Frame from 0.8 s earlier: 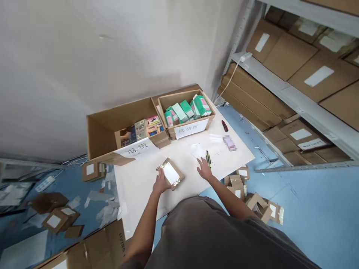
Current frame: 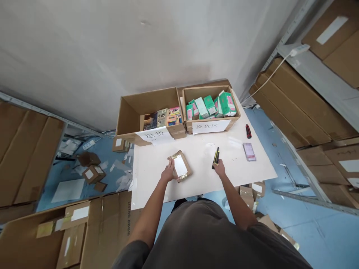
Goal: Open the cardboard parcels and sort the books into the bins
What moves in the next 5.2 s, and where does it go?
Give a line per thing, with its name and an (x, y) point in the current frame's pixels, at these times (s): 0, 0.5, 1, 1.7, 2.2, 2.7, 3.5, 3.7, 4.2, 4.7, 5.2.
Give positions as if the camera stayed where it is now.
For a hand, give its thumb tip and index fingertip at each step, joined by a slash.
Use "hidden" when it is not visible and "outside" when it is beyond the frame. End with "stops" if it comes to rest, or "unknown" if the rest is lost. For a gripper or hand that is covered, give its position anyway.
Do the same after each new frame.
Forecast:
black and yellow utility knife: (216, 158) (180, 164) (182, 168) (184, 175) (186, 183) (194, 166) (191, 156) (193, 157) (198, 171) (199, 173) (200, 177)
left hand: (179, 179)/(174, 159) (179, 180)/(173, 160) (178, 180)/(173, 161) (179, 180)/(173, 161) (179, 180)/(173, 160) (180, 180)/(184, 172) (185, 180)/(186, 169) (186, 178)/(186, 169) (185, 178)/(186, 169) (185, 178)/(185, 169) (185, 177)/(186, 166)
right hand: (213, 164)/(215, 160) (181, 174)/(180, 162) unknown

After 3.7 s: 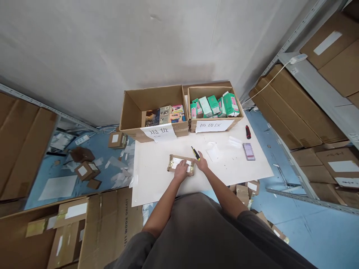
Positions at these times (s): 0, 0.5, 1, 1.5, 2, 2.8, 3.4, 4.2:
small taped cardboard parcel: (181, 165) (181, 164) (181, 164) (181, 164) (182, 164) (183, 165) (184, 168) (199, 172)
black and yellow utility knife: (196, 155) (201, 169) (202, 170) (203, 175) (203, 170) (203, 167) (212, 165) (206, 156)
left hand: (189, 175)/(189, 166) (188, 175)/(189, 166) (188, 175)/(188, 167) (188, 174)/(189, 163) (188, 166)/(186, 154) (189, 164)/(187, 156) (190, 165)/(186, 157) (189, 168)/(188, 160)
right hand: (194, 160)/(198, 152) (203, 171)/(203, 171) (203, 171)/(205, 175) (203, 176)/(205, 179) (205, 171)/(203, 171) (205, 170)/(203, 163) (210, 169)/(212, 163) (201, 162)/(207, 157)

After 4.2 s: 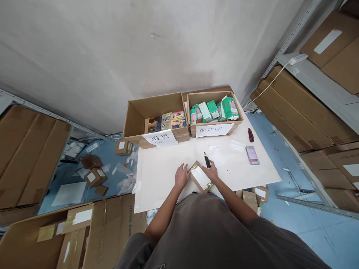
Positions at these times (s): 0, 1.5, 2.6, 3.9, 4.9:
small taped cardboard parcel: (200, 177) (184, 160) (182, 161) (181, 161) (183, 166)
black and yellow utility knife: (207, 161) (197, 154) (198, 169) stops
left hand: (190, 173)/(189, 165) (189, 175)/(190, 163) (185, 174)/(187, 164) (185, 174)/(186, 164) (189, 165)/(184, 156)
right hand: (202, 166)/(208, 162) (192, 159)/(199, 154) (196, 170)/(200, 173) (197, 170)/(201, 174) (203, 171)/(203, 175)

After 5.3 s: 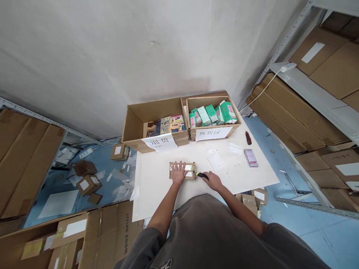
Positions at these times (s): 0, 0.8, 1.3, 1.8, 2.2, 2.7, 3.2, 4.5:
small taped cardboard parcel: (183, 170) (183, 170) (183, 171) (191, 172) (193, 167) (193, 169) (192, 167) (191, 166)
black and yellow utility knife: (203, 176) (202, 172) (209, 167) (203, 158) (204, 169) (208, 170) (205, 171) (194, 168)
left hand: (189, 171)/(185, 162) (189, 170)/(186, 162) (189, 169)/(185, 162) (190, 177)/(183, 169) (190, 174)/(185, 166) (191, 176)/(189, 173) (188, 174)/(184, 170) (193, 176)/(187, 161)
right hand: (203, 177)/(203, 174) (205, 176)/(203, 171) (206, 170)/(209, 167) (198, 161)/(203, 160) (200, 171)/(198, 167) (203, 172)/(202, 169) (201, 171)/(199, 166) (192, 175)/(190, 159)

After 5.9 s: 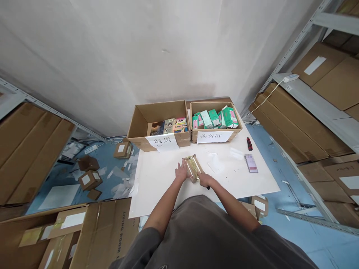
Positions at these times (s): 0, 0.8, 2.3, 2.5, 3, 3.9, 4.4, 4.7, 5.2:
small taped cardboard parcel: (194, 168) (193, 168) (185, 172) (186, 171) (186, 172) stops
black and yellow utility knife: (204, 182) (210, 166) (202, 164) (203, 179) (201, 184) (204, 178) (204, 178) (204, 178) (209, 175)
left hand: (191, 177)/(187, 161) (196, 179)/(195, 170) (187, 183)/(191, 174) (187, 182)/(191, 174) (189, 181)/(191, 171) (191, 173)/(190, 164) (191, 174)/(191, 166) stops
right hand: (196, 183)/(196, 175) (203, 171)/(211, 163) (199, 168)/(202, 162) (202, 177)/(202, 179) (202, 184)/(204, 189) (205, 181)/(203, 177) (204, 181)/(204, 178) (205, 182)/(204, 178) (209, 177)/(211, 174)

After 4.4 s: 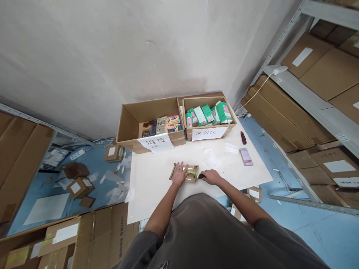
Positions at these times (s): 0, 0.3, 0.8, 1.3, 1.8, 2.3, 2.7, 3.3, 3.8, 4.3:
black and yellow utility knife: (202, 176) (202, 176) (207, 173) (202, 170) (204, 174) (205, 171) (198, 158) (199, 166) (197, 164) (199, 176)
left hand: (189, 173)/(188, 165) (189, 175)/(188, 166) (188, 173)/(188, 167) (188, 173)/(188, 167) (187, 172)/(188, 167) (188, 169)/(185, 163) (184, 171)/(178, 167) (183, 180)/(188, 172) (186, 181)/(186, 172) (188, 181)/(186, 173)
right hand: (203, 179)/(202, 176) (203, 180)/(202, 176) (207, 174)/(209, 171) (205, 169)/(204, 165) (203, 176)/(205, 173) (199, 174)/(204, 171) (192, 160)/(197, 158) (194, 170)/(199, 166) (196, 166)/(196, 166) (198, 177)/(199, 179)

